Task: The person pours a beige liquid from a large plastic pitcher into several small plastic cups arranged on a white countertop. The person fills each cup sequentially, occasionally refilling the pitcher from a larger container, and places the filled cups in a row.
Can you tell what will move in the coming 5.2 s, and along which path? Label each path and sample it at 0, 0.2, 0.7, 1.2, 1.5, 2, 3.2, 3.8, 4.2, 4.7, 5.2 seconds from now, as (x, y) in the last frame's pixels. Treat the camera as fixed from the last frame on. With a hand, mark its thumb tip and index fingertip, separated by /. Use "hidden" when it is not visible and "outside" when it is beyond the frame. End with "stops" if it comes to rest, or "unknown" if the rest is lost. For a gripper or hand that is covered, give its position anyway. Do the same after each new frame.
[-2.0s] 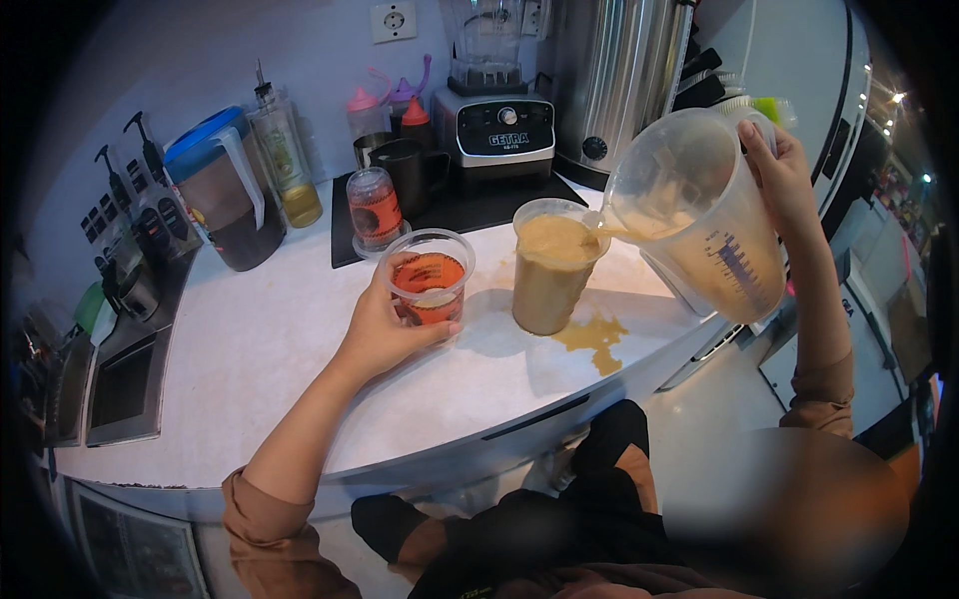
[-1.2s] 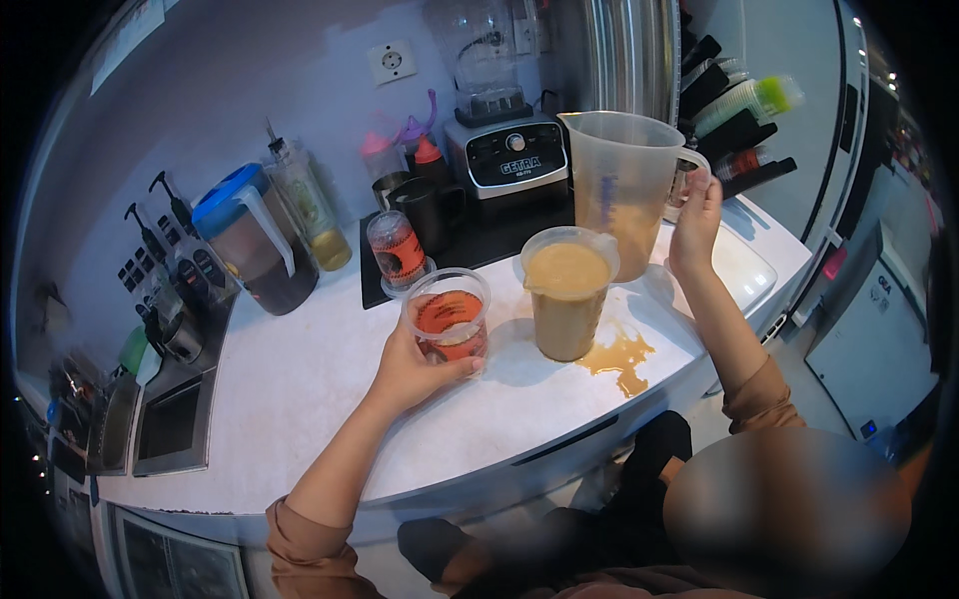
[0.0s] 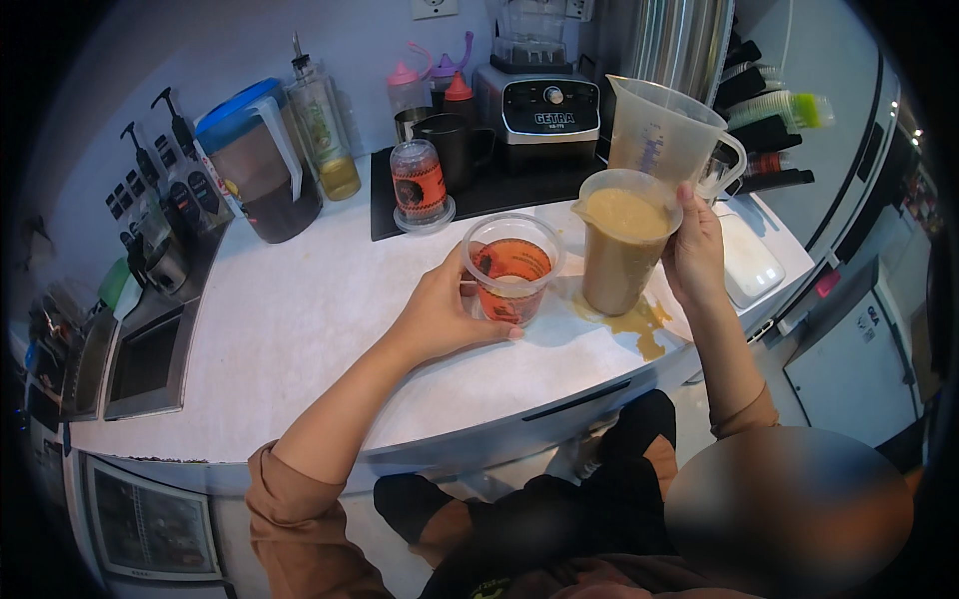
small clear measuring jug: (623, 244) (621, 236) (609, 227) (607, 227) (608, 228) (608, 229) (612, 228) (607, 243) (647, 248) stops
plastic cup with orange label: (511, 273) (514, 273) (516, 273) (517, 271) (516, 272) (514, 271) (514, 272) (510, 270) (444, 277) (206, 327) (189, 332)
left hand: (521, 337)/(493, 248) (521, 337)/(500, 248) (523, 338)/(501, 253) (521, 337)/(500, 251) (521, 336)/(500, 249) (521, 337)/(499, 250) (521, 339)/(500, 256) (528, 321)/(498, 240) (465, 293)/(417, 232) (211, 321)/(186, 300) (247, 341)/(176, 339)
right hand: (687, 180)/(657, 192) (677, 166)/(654, 190) (654, 154)/(657, 193) (650, 150)/(652, 189) (649, 151)/(649, 188) (644, 154)/(646, 191) (638, 154)/(648, 194) (659, 176)/(645, 205) (705, 205)/(671, 203) (715, 241)/(706, 215) (740, 259)/(704, 233)

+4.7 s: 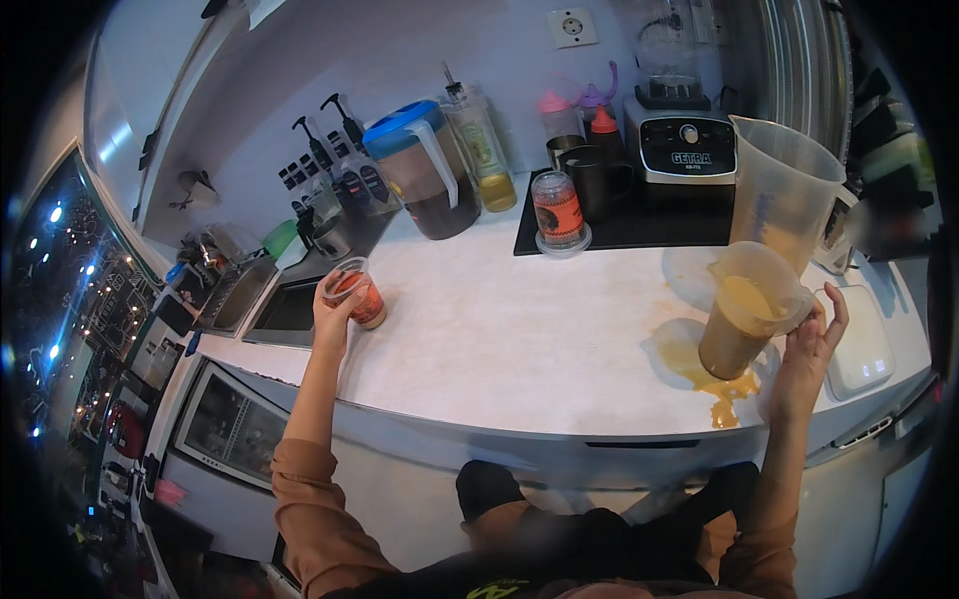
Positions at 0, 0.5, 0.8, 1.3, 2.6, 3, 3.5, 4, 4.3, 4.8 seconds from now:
small clear measuring jug: (746, 311) (746, 312) (743, 311) (743, 312) (736, 274) (724, 254) (715, 256) stops
plastic cup with orange label: (559, 211) (559, 211) (559, 211) (542, 185) (637, 318) (638, 313) (631, 309) stops
left hand: (362, 291)/(344, 270) (388, 314)/(327, 299) (539, 216)/(498, 182) (550, 160)/(513, 151) (622, 383)/(637, 313) (623, 382)/(635, 287) (619, 369)/(628, 275) (623, 371)/(621, 269) (622, 368)/(623, 275) (626, 368)/(628, 283)
right hand: (817, 315)/(820, 283) (837, 341)/(814, 303) (809, 331)/(786, 330) (788, 330)/(780, 335) (718, 319)/(777, 245) (717, 306)/(763, 224) (715, 312)/(746, 226) (716, 307)/(741, 218) stops

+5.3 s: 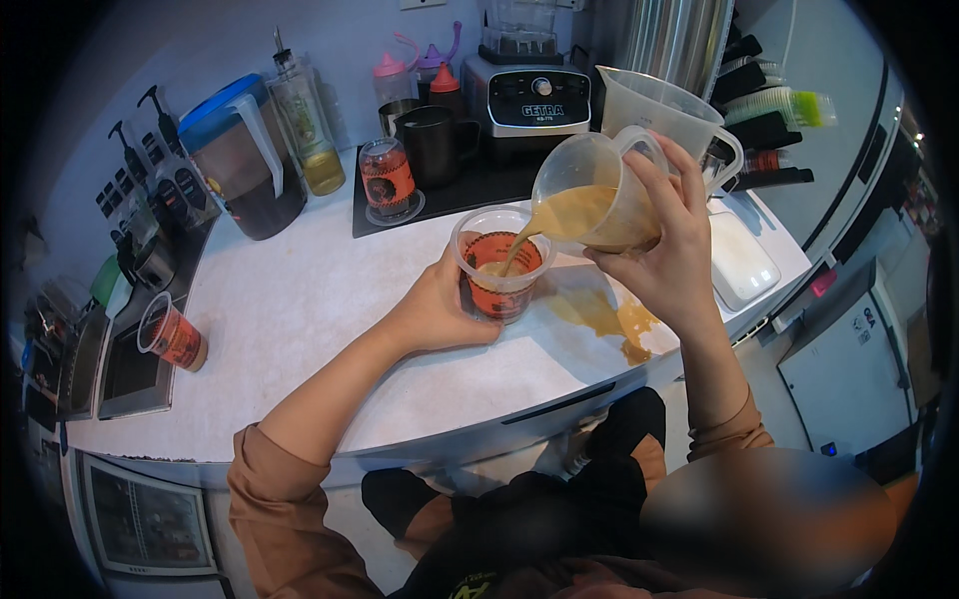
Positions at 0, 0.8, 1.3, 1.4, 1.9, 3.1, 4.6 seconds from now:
small clear measuring jug: (598, 193) (598, 196) (598, 195) (598, 195) (596, 200) (649, 241) (649, 241)
plastic cup with orange label: (501, 265) (500, 265) (499, 267) (499, 267) (498, 265) (160, 404) (161, 404)
plastic cup with orange label: (388, 180) (388, 180) (388, 180) (388, 180) (388, 180) (388, 180) (342, 175)
left hand: (498, 329)/(490, 238) (496, 330)/(489, 236) (495, 330)/(491, 242) (495, 331)/(491, 243) (504, 330)/(496, 243) (180, 409)/(150, 394) (365, 196)/(359, 196)
right hand: (605, 246)/(622, 162) (602, 249)/(620, 163) (603, 250)/(621, 163) (602, 251)/(621, 162) (601, 255)/(621, 165) (629, 275)/(677, 209) (624, 271)/(676, 208)

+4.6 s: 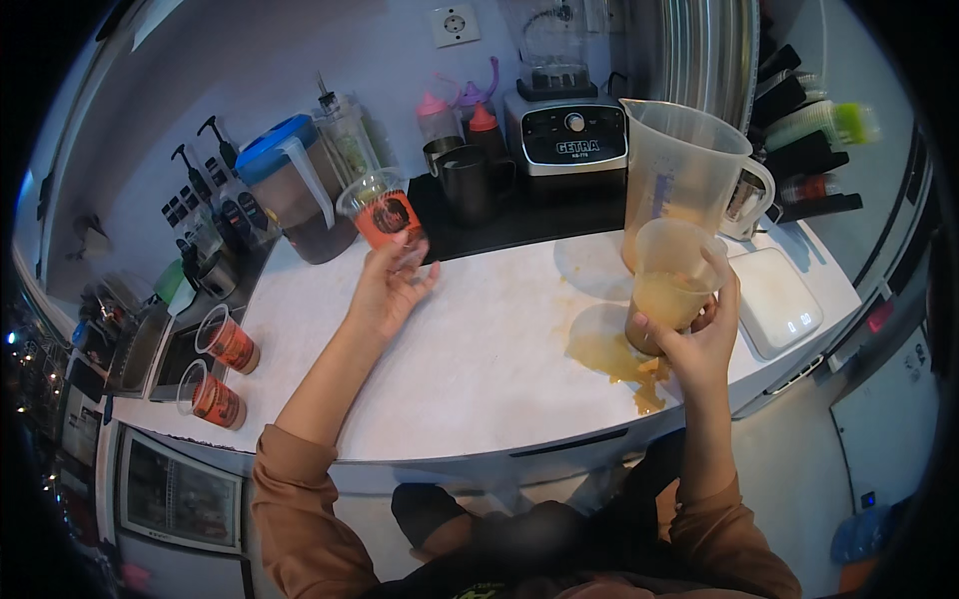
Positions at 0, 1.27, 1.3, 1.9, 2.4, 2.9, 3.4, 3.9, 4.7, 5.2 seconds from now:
small clear measuring jug: (671, 285) (574, 240) (573, 240) (575, 240) (570, 245) (565, 246) (573, 246) stops
plastic cup with orange label: (384, 214) (511, 302) (510, 303) (510, 309) (516, 313) (510, 310) (511, 311) (510, 312) (509, 311) (502, 309)
left hand: (402, 235)/(401, 232) (508, 371)/(503, 262) (507, 370)/(503, 262) (491, 375)/(514, 280) (497, 383)/(520, 315) stops
right hand: (643, 316)/(703, 248) (597, 291)/(593, 204) (598, 290)/(592, 204) (603, 289)/(591, 207) stops

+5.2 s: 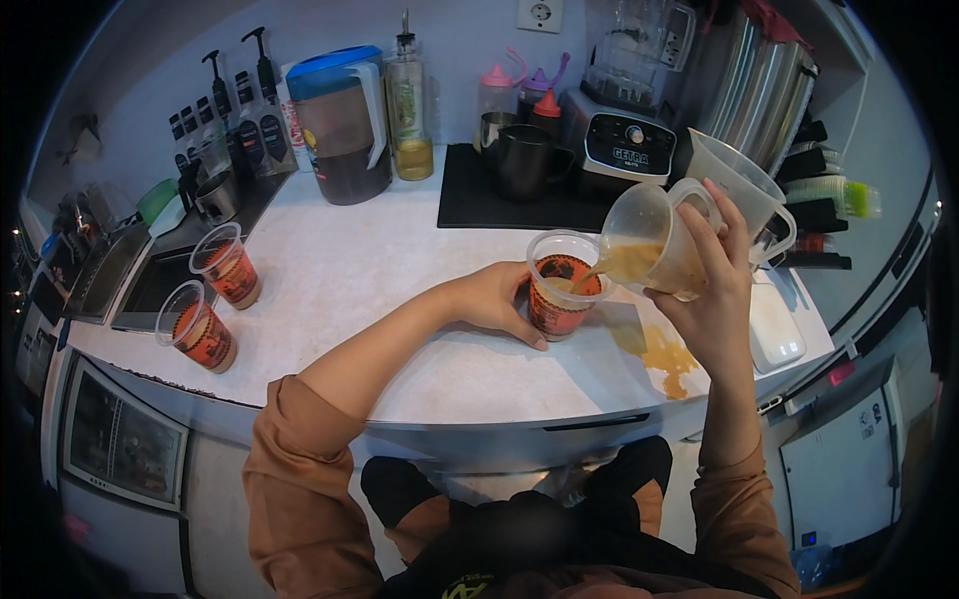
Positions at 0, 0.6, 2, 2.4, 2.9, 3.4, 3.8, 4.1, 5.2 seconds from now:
small clear measuring jug: (655, 240) (663, 263) (709, 302) stops
plastic cup with orange label: (563, 282) (561, 276) (258, 214) (267, 216) stops
stack of orange-label plastic cups: (811, 241) (811, 241) (811, 241) (800, 240) (825, 241) (880, 228) (558, 134) (497, 160) (484, 174)
right hand: (659, 286)/(677, 213) (649, 307)/(703, 233) (820, 233)/(836, 227) (802, 238)/(812, 235) (841, 239)/(850, 245) (906, 236)/(892, 217) (602, 115)/(600, 70) (477, 152)/(503, 117) (666, 343)/(739, 316)

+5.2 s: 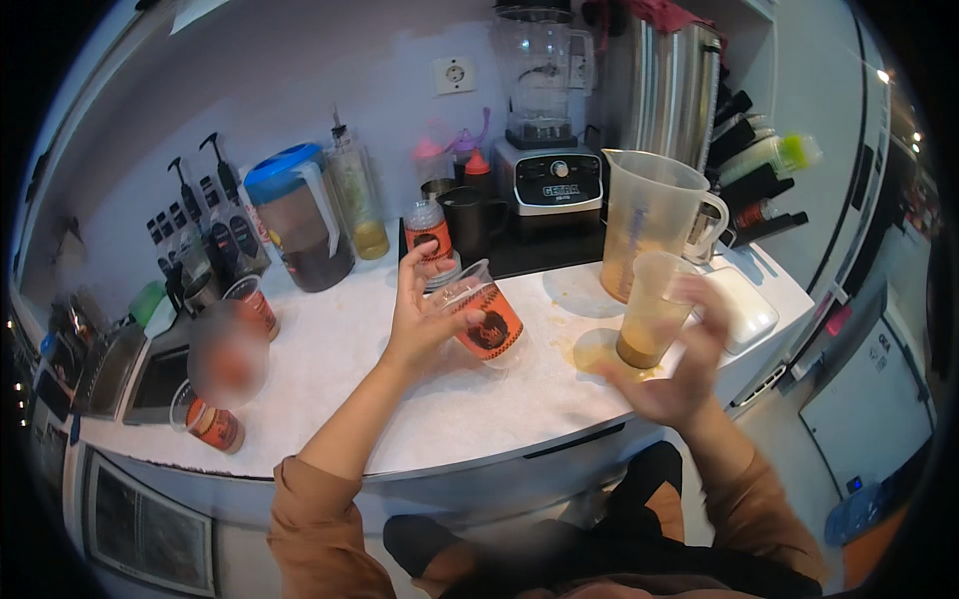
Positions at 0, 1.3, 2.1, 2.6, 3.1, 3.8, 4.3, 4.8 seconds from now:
small clear measuring jug: (656, 310) (591, 257) (580, 251) (576, 251) (562, 256) (547, 252) (599, 287) (603, 309)
plastic cup with orange label: (484, 316) (514, 319) (513, 321) (515, 321) (513, 322) (509, 326) stops
left hand: (475, 310)/(438, 244) (527, 369)/(495, 269) (518, 382)/(511, 284) (518, 381)/(512, 292) (516, 381)/(511, 295) (512, 381)/(510, 298) (509, 381)/(505, 309) (508, 382)/(504, 313)
right hand: (612, 356)/(662, 316) (610, 303)/(618, 229) (614, 289)/(589, 218) (613, 281)/(582, 219) (606, 271)/(562, 220) (579, 264)/(536, 237) (591, 334)/(624, 265) (722, 253)/(732, 253)

